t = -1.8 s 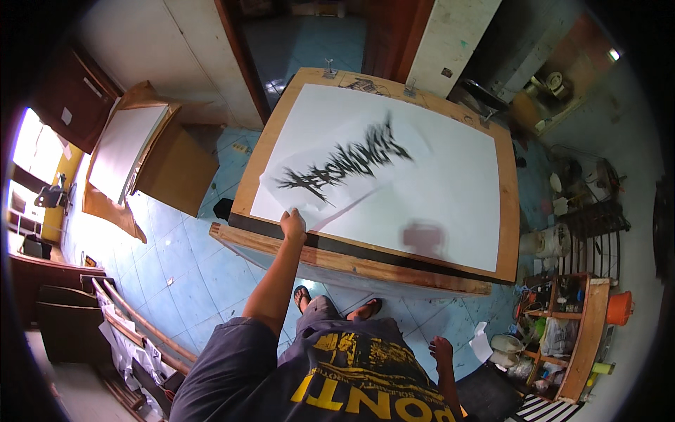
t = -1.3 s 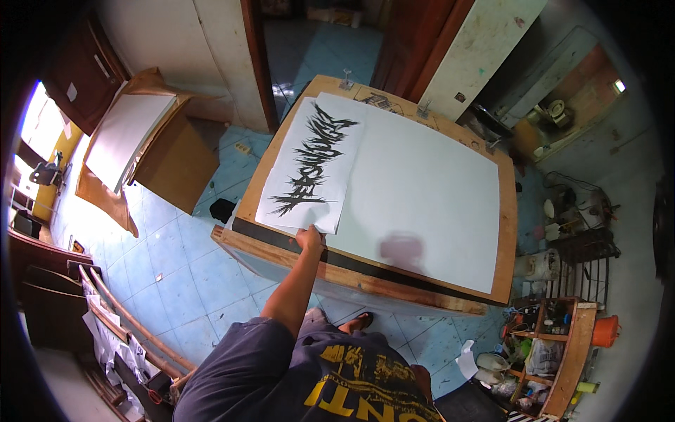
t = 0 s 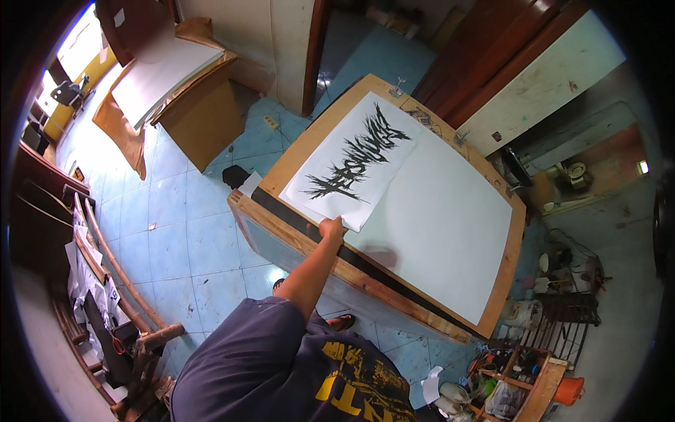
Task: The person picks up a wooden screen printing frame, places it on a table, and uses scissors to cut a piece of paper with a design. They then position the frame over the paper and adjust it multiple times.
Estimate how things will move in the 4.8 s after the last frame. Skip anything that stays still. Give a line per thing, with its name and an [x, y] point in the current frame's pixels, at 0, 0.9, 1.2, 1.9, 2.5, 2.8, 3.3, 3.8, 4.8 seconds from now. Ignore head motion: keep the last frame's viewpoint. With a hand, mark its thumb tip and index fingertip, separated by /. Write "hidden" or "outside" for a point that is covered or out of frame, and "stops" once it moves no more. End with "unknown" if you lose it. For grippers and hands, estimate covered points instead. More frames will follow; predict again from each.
wooden screen printing frame with blue mesh: [337, 285] [337, 285] [337, 285] [332, 285] [319, 311] [325, 328] [315, 411] outside outside
left hand: [340, 216]/[338, 221] [340, 214]/[339, 221] [342, 220]/[336, 224] [320, 280]/[323, 254] [288, 315]/[277, 301] [277, 319]/[267, 299] [72, 306]/[49, 151] unknown
right hand: [393, 370]/[391, 371] [392, 372]/[391, 373] [390, 375]/[388, 375] [393, 359]/[396, 357] [364, 368]/[373, 351] [376, 382]/[385, 362] unknown

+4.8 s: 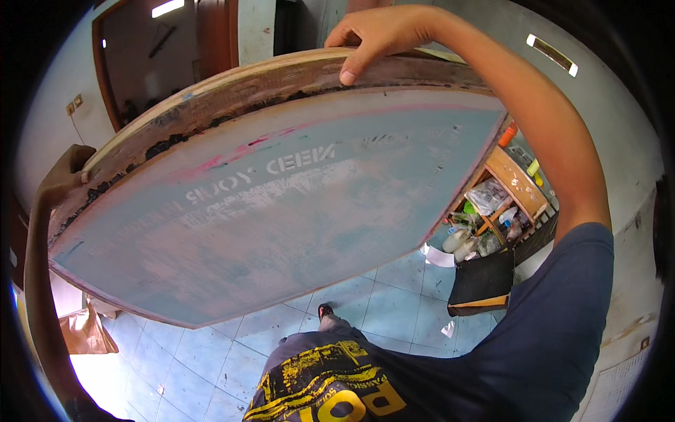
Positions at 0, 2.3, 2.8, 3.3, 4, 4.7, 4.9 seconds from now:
wooden screen printing frame with blue mesh: [269, 216] [269, 193] [234, 85] [251, 153] [248, 146] [240, 142] [240, 147]
left hand: [86, 175]/[88, 155] [257, 248]/[295, 225] [208, 120]/[247, 102] [214, 226]/[235, 217] [221, 221]/[240, 216] unknown

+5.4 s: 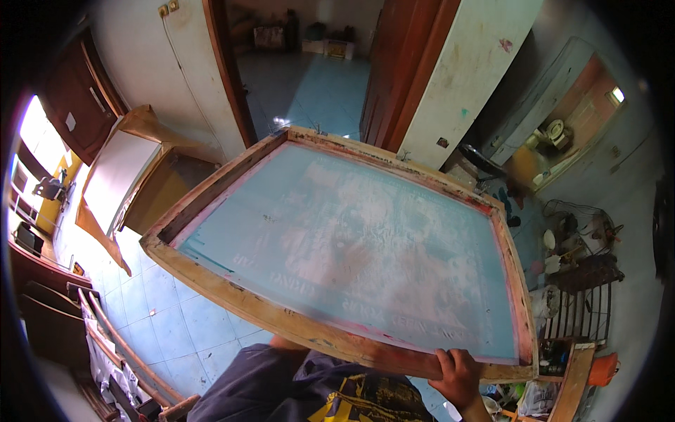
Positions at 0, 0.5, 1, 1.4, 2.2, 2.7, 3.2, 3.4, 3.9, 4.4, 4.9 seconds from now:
wooden screen printing frame with blue mesh: [353, 241] [349, 258] [353, 257] [368, 254] [380, 260] [374, 254] [361, 253] stops
right hand: [432, 380]/[438, 354] [401, 374]/[403, 366] [385, 377]/[395, 359] [470, 365]/[484, 365] [486, 360]/[495, 360] [487, 359]/[495, 359] [478, 358]/[485, 359] [477, 358]/[483, 360] stops

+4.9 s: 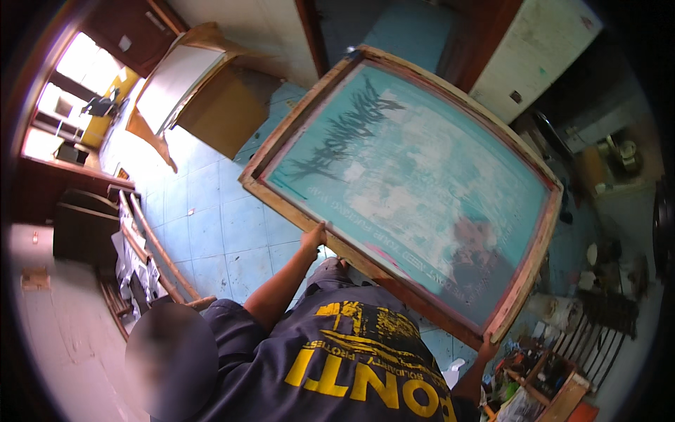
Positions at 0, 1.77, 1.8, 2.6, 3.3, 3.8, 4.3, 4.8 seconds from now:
wooden screen printing frame with blue mesh: [413, 181] [437, 196] [437, 195] [435, 192] [429, 193] [424, 183] [424, 183] [409, 168]
left hand: [323, 221]/[320, 231] [317, 227]/[316, 236] [317, 227]/[315, 237] [318, 225]/[321, 233] [321, 227]/[316, 233] [301, 225]/[297, 235] [277, 182]/[275, 171] [269, 182]/[278, 176]
right hand: [489, 332]/[496, 335] [496, 338]/[493, 342] [496, 338]/[493, 341] [496, 335]/[493, 338] [494, 331]/[491, 342] [475, 344]/[476, 350] [430, 308]/[449, 313] [291, 220]/[299, 203]

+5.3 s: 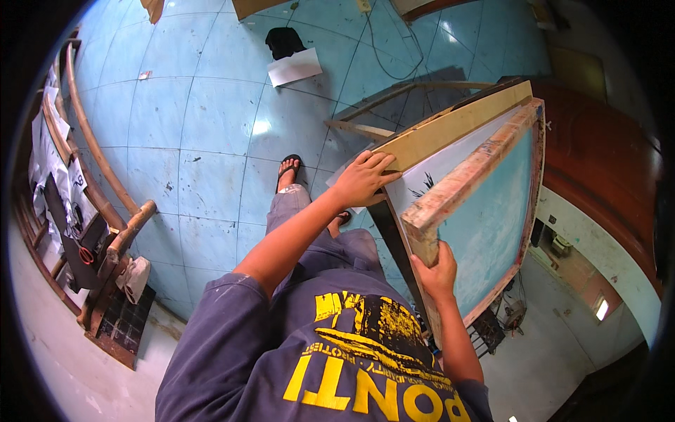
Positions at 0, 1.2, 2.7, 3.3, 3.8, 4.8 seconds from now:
wooden screen printing frame with blue mesh: [485, 216] [482, 218] [468, 216] [460, 222] [450, 215] [451, 208]
left hand: [383, 196]/[400, 173] [381, 159]/[381, 156] [366, 178]/[361, 164] [369, 168]/[364, 149] [356, 147]/[346, 134] [355, 143]/[343, 136]
right hand: [412, 258]/[432, 244] [385, 234]/[403, 219] [366, 212]/[383, 196] [428, 322]/[420, 326] [428, 321]/[421, 317] [424, 312]/[420, 310]

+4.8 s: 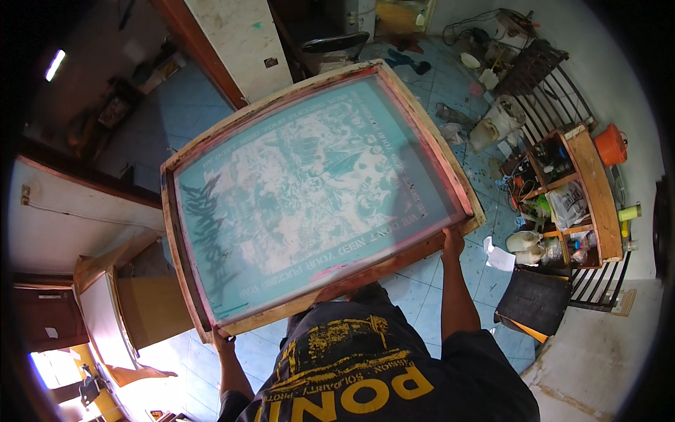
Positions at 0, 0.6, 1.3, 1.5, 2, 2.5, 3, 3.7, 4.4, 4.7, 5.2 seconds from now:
wooden screen printing frame with blue mesh: [311, 192] [312, 191] [314, 191] [310, 194] [286, 205] [255, 223] [224, 244] [232, 226] [250, 224] [253, 226] [258, 226]
left hand: [212, 324]/[219, 321] [214, 321]/[219, 320] [214, 320]/[220, 318] [215, 325]/[219, 323] [216, 329]/[204, 341] [223, 323]/[218, 323] [228, 322]/[220, 318] [227, 323]/[220, 316] [225, 327]/[219, 319] stops
right hand: [445, 227]/[446, 228] [448, 229]/[452, 228] [450, 227]/[453, 231] [448, 223]/[452, 227] [461, 227]/[459, 231] [405, 268]/[417, 268] [286, 321]/[284, 296] [263, 323]/[252, 301] [307, 328]/[316, 305] [308, 325]/[318, 302] [308, 325]/[311, 302]

